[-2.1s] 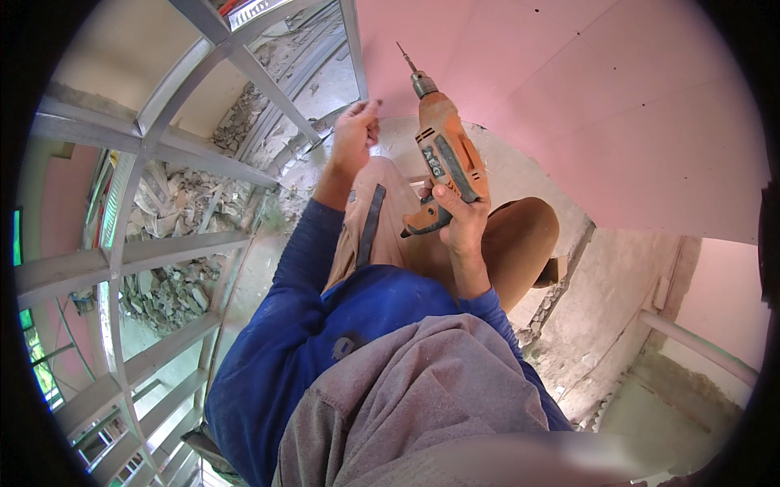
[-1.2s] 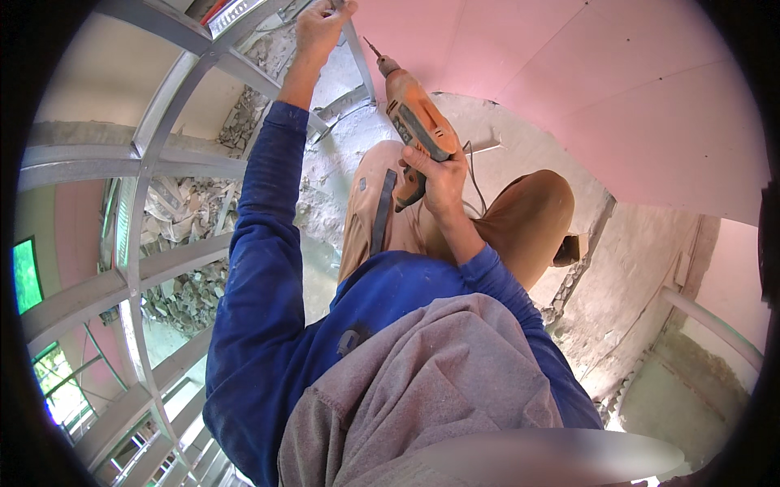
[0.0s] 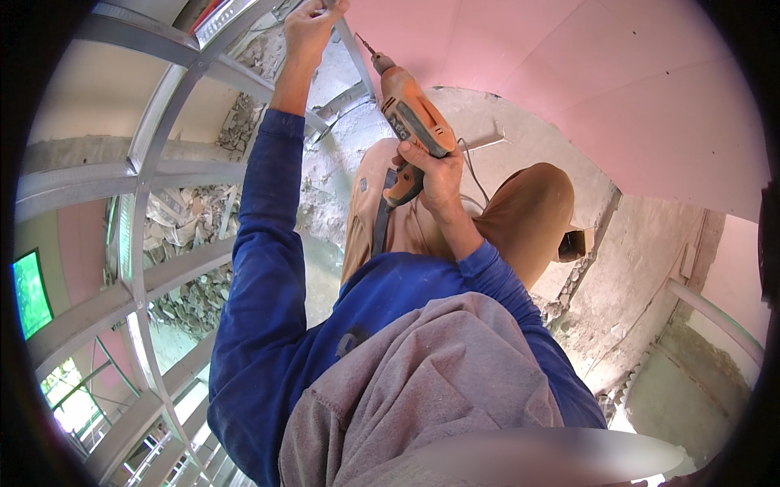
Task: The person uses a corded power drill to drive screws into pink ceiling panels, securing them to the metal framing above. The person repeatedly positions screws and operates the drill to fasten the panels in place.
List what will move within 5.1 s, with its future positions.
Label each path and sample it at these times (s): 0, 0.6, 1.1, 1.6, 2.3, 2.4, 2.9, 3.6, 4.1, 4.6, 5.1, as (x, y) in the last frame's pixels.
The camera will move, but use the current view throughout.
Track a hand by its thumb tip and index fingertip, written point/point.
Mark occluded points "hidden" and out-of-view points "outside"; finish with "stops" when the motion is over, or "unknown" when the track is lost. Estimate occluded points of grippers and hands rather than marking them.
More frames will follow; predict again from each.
orange corded power drill: (416, 118) (414, 121) (412, 122) (411, 120) (410, 121) (410, 121) (407, 116) (425, 122) (435, 130) stops
left hand: (340, 4)/(330, 16) (340, 6)/(325, 26) (340, 6)/(325, 28) (338, 9)/(328, 25) (338, 10)/(330, 23) (338, 11)/(328, 24) (340, 10)/(335, 20) (342, 81)/(340, 86) (347, 41)/(350, 46) (347, 27)/(349, 35) (340, 27)/(348, 38)
right hand: (399, 146)/(418, 118) (400, 151)/(413, 137) (398, 152)/(415, 129) (394, 150)/(418, 121) (391, 157)/(418, 121) (391, 156)/(418, 120) (389, 147)/(415, 114) (406, 158)/(437, 118) (414, 163)/(446, 123) stops

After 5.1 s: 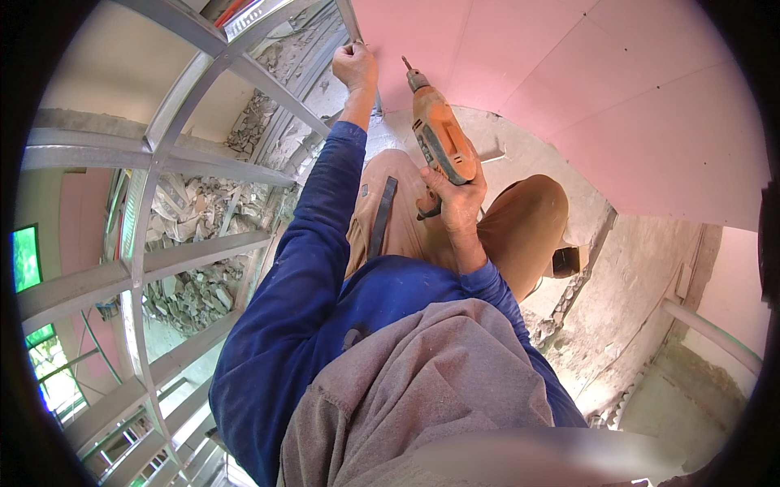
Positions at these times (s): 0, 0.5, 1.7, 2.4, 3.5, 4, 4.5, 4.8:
orange corded power drill: (442, 140) (442, 140) (428, 147) (425, 148) (419, 153) stops
left hand: (355, 40)/(362, 51) (359, 36)/(361, 50) (360, 84)/(370, 87) (363, 79)/(373, 82) (378, 88)/(384, 88) stops
right hand: (419, 171)/(452, 138) (419, 171)/(452, 138) (416, 174)/(432, 152) (412, 173)/(427, 154) (413, 162)/(417, 154) (413, 156)/(410, 154) stops

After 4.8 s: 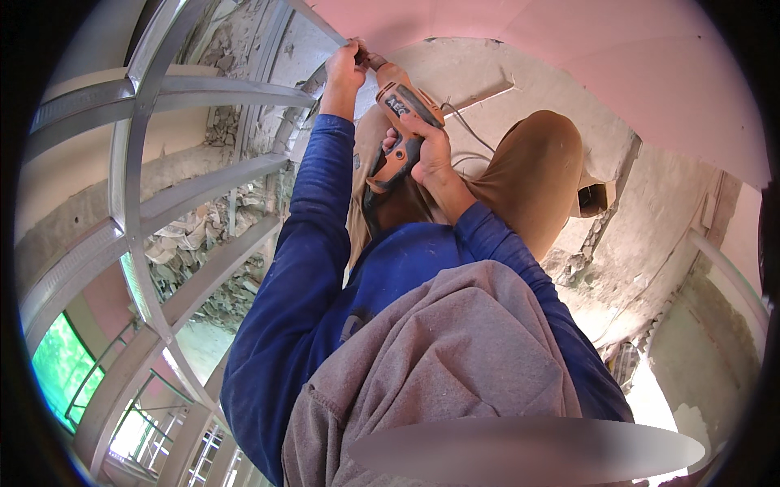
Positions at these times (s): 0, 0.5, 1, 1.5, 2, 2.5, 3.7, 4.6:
orange corded power drill: (407, 108) (406, 107) (403, 105) (403, 107) (402, 106) (400, 102) (416, 96) (422, 97)
left hand: (352, 39)/(358, 39) (341, 20)/(328, 19) (342, 21)/(333, 17) (342, 21)/(334, 17) (344, 21)/(334, 16) (344, 22)/(335, 18) (348, 49)/(339, 43) (357, 41)/(343, 36)
right hand: (405, 114)/(400, 112) (403, 115)/(403, 114) (399, 113)/(398, 110) (398, 115)/(396, 110) (397, 115)/(396, 109) (396, 109)/(396, 100) (408, 110)/(412, 104) (413, 117)/(419, 108)

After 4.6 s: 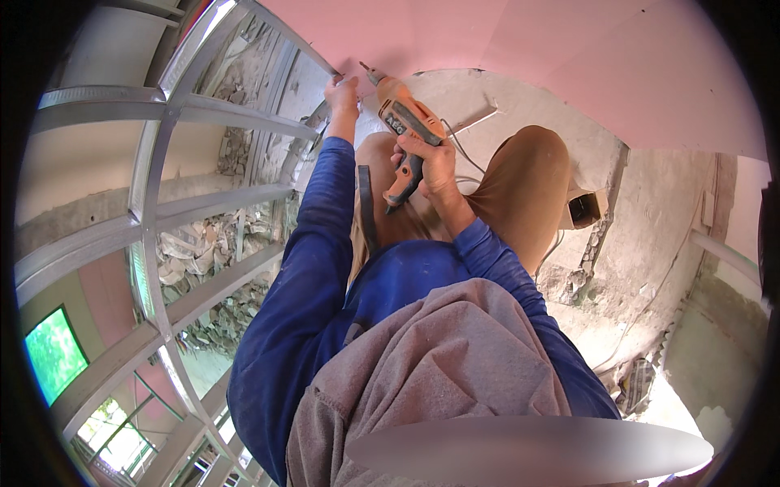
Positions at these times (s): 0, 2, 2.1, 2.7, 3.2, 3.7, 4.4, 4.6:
orange corded power drill: (408, 121) (414, 127) (415, 127) (418, 121) (423, 118) (424, 116) (431, 109) (440, 105)
left hand: (355, 78)/(343, 74) (342, 51)/(352, 51) (342, 50)/(351, 50) (348, 39)/(354, 36) (358, 34)/(365, 32) (361, 27)/(372, 32) (328, 7)/(338, 16) outside
right hand: (401, 138)/(407, 131) (404, 152)/(414, 134) (403, 152)/(414, 134) (404, 145)/(418, 126) (408, 144)/(423, 123) (410, 143)/(425, 121) (423, 145)/(429, 116) (431, 148)/(437, 112)

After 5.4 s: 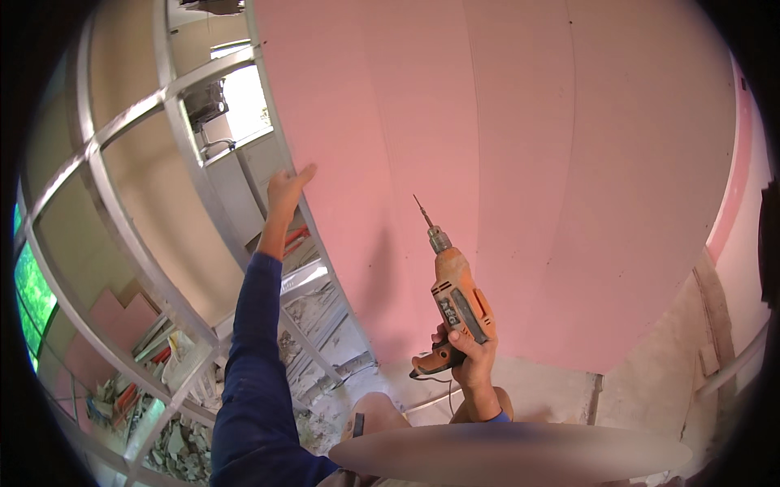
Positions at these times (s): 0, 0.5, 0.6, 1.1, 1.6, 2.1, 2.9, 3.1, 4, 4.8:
orange corded power drill: (461, 300) (454, 170) (453, 151) (374, 49) (347, 57) (345, 52) (341, 53) (341, 53) (331, 51) (330, 55)
black drywall screw: (416, 198) (388, 99) (384, 89) (336, 49) (328, 53) stops
left hand: (313, 166)/(306, 172) (320, 193)/(312, 195) (323, 198)/(312, 201) (302, 121)/(292, 131) (308, 124)/(299, 132) stops
right hand: (450, 332)/(460, 305) (431, 203)/(468, 189) (425, 179)/(469, 170) (331, 56)/(398, 57) (293, 62)/(377, 69) (289, 58)/(373, 63) (287, 66)/(378, 45) (286, 67)/(377, 44) (293, 77)/(364, 24) (301, 82)/(362, 27)

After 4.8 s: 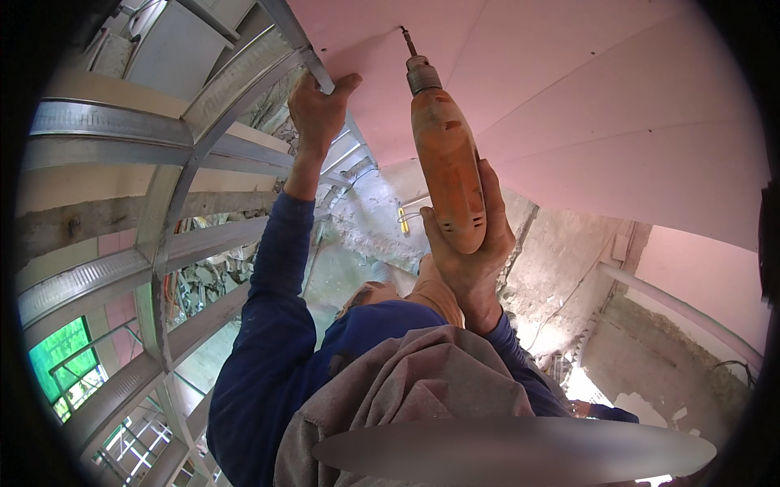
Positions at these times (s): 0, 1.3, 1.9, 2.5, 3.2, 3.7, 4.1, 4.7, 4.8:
orange corded power drill: (447, 168) (451, 157) (452, 142) (495, 176) (531, 206) (541, 216) (545, 225) (545, 227) (545, 219)
black drywall screw: hidden hidden hidden hidden hidden (496, 104) (475, 122) (464, 129) (472, 107)
left hand: (356, 78)/(339, 71) (359, 80)/(340, 72) (357, 75)/(339, 67) (374, 73)/(352, 88) (434, 98)/(441, 95) (490, 97)/(497, 100) (471, 121)/(474, 118) (460, 125)/(464, 120) (469, 103)/(472, 100)
right hand: (429, 209)/(486, 159) (443, 202)/(489, 146) (447, 192)/(482, 136) (485, 223)/(516, 171) (514, 254)/(542, 205) (516, 260)/(551, 215) (532, 273)/(558, 221) (539, 276)/(551, 219) (532, 269)/(549, 213)

